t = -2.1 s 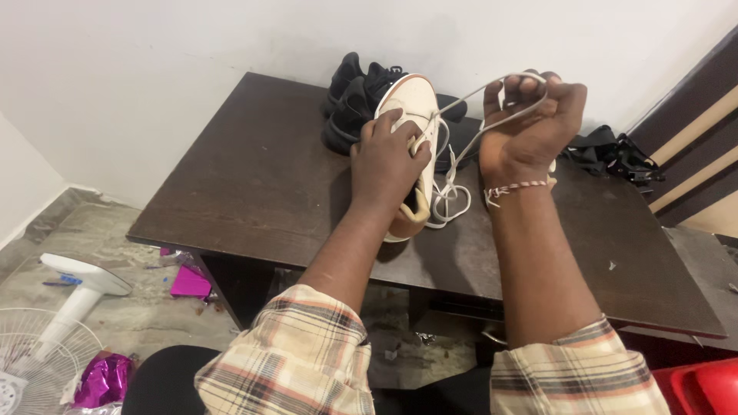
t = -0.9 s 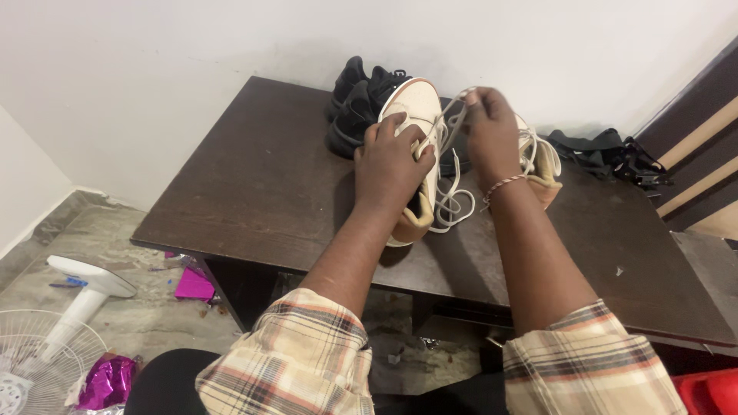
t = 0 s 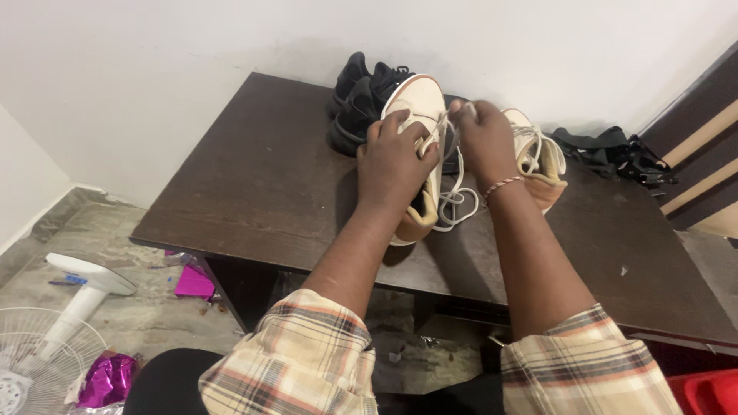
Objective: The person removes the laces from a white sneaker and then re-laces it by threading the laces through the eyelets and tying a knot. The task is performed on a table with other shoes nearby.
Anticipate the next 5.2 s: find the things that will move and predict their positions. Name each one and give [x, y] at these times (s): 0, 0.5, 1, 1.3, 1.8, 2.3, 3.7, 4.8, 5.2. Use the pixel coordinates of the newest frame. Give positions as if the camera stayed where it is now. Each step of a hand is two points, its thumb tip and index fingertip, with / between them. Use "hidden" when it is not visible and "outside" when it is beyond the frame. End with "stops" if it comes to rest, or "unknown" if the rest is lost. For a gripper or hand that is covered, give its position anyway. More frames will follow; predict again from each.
white sneaker with tan heel: [415, 157] [415, 157] [415, 162] [415, 157] [418, 158] [416, 158] [257, 185] [249, 172] [244, 177]
white shoelace: [455, 179] [454, 178] [454, 196] [460, 184] [451, 195] [449, 204] [428, 208] [298, 213] [296, 193]
left hand: [435, 149]/[425, 138] [432, 149]/[424, 140] [433, 153]/[424, 135] [433, 152]/[425, 141] [435, 152]/[426, 141] [433, 151]/[424, 141] [275, 146]/[262, 144] [271, 208]/[203, 187] [288, 220]/[267, 199]
right hand: [456, 100]/[455, 114] [492, 94]/[479, 102] [417, 109]/[408, 90] [490, 97]/[483, 80] [440, 200]/[448, 182] [442, 203]/[446, 195] [437, 200]/[442, 194] [314, 185]/[320, 177] [371, 181]/[362, 172]

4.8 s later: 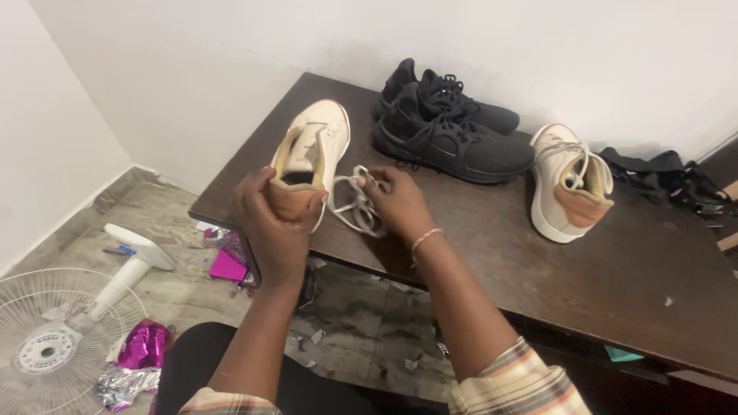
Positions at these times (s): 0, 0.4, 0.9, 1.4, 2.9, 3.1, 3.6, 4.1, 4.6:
white shoelace: [356, 203] [357, 185] stops
white sneaker with tan heel: [568, 182] [568, 182] [568, 182] [578, 174] [517, 161] [517, 161] [518, 172] [508, 187] [510, 185]
white shoelace: [568, 156] [568, 156] [568, 156] [568, 156] [568, 156] [568, 156] [505, 146] [499, 163] [508, 163]
left hand: [328, 197]/[270, 171] [343, 209]/[328, 187] [385, 214]/[367, 193] [386, 209]/[369, 193] [426, 195]/[423, 186] [490, 170]/[484, 161] [482, 173]/[484, 165] [471, 189]/[465, 168] [486, 178]/[495, 127]
right hand: [364, 179]/[369, 172] [420, 180]/[411, 170] [542, 177]/[539, 168] [546, 209]/[579, 186] [537, 192]/[544, 182] [531, 192]/[546, 179] [523, 200]/[550, 174] [518, 201]/[527, 177] [520, 196]/[521, 181]

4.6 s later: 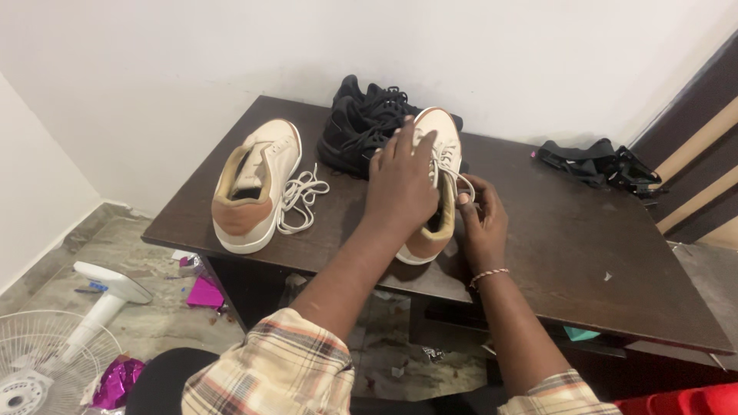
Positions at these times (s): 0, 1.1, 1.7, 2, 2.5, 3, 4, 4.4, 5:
left hand: [426, 179]/[428, 131] [439, 168]/[435, 158] [419, 152]/[414, 155] [407, 104]/[414, 114] [366, 104]/[359, 107] [428, 166]/[415, 156] [440, 191]/[443, 172] [439, 183]/[428, 168] [399, 137]/[403, 133]
right hand: [460, 193]/[463, 180] [445, 200]/[458, 178] [445, 201]/[457, 180] [446, 200]/[456, 179] [445, 200]/[457, 179] [475, 187]/[461, 181] [559, 124]/[541, 124] [536, 142]/[522, 137] [460, 172]/[457, 158]

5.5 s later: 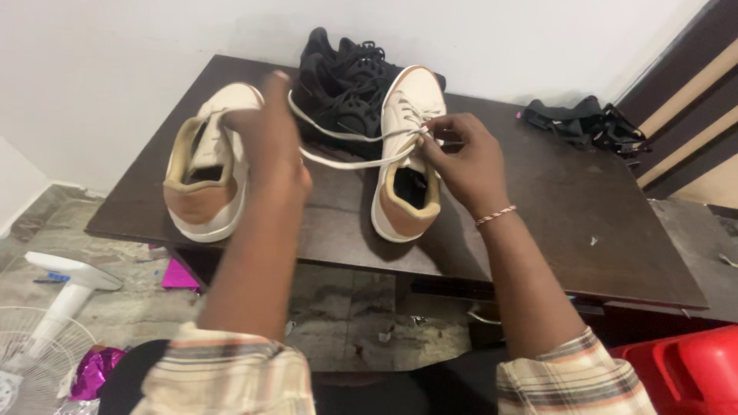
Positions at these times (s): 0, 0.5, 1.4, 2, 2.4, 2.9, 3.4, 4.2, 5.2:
white shoelace: [401, 133] [408, 129] [423, 122] [422, 129] [430, 124] [438, 130] [415, 122] [415, 122] [421, 124]
left hand: [282, 82]/[231, 121] [309, 107]/[210, 95] [413, 129]/[408, 117] [409, 132]/[400, 113] [409, 139]/[399, 105] [408, 135]/[392, 106] [405, 130]/[391, 105] [325, 78]/[313, 49] [415, 125]/[396, 93]
right hand: [422, 138]/[431, 125] [422, 136]/[435, 128] [440, 133]/[448, 134] [434, 140]/[434, 127] [514, 100]/[510, 87] [583, 108]/[565, 95] [447, 115]/[456, 117] [430, 125]/[440, 118] [433, 126]/[444, 114]

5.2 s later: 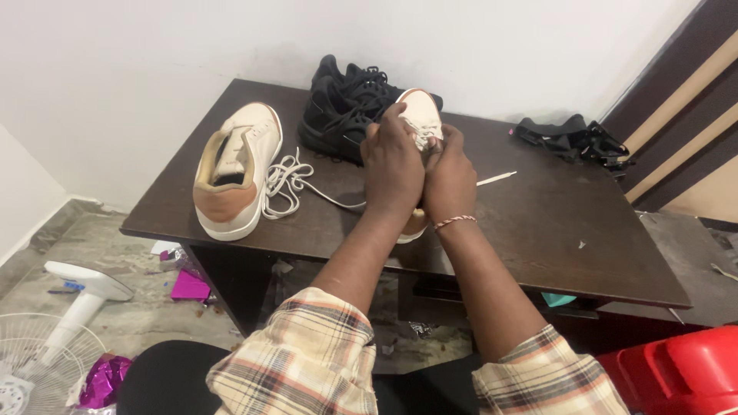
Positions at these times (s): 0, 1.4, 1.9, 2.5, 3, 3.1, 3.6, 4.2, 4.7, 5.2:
left hand: [419, 137]/[401, 109] [412, 140]/[403, 120] [420, 144]/[420, 130] [420, 142]/[425, 130] [396, 135]/[396, 119] [407, 139]/[415, 121] [382, 124]/[386, 114] [404, 131]/[404, 130] [397, 121]/[393, 116] [412, 136]/[416, 129]

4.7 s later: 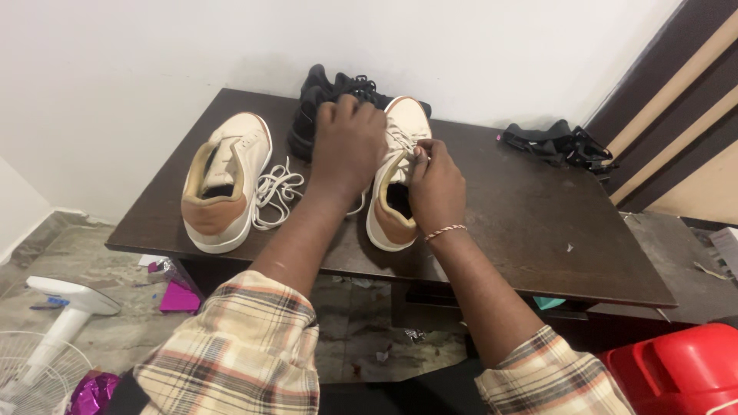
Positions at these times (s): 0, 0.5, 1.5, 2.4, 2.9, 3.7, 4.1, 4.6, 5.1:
white shoelace: [399, 139] [409, 146] [403, 141] [407, 139] [403, 142] [399, 143] [414, 143] [403, 147] [409, 145]
left hand: [382, 131]/[378, 127] [397, 145]/[401, 138] [391, 144]/[388, 138] [405, 152]/[404, 140] [401, 158]/[391, 145] [396, 157]/[391, 148] [399, 163]/[393, 146] [395, 159]/[390, 148] [398, 157]/[392, 146]
right hand: [421, 146]/[422, 145] [421, 148]/[423, 146] [421, 147]/[423, 144] [413, 150]/[416, 142] [409, 159]/[414, 151] [411, 158]/[409, 157] [433, 137]/[436, 135] [407, 160]/[402, 141] [429, 140]/[429, 138]

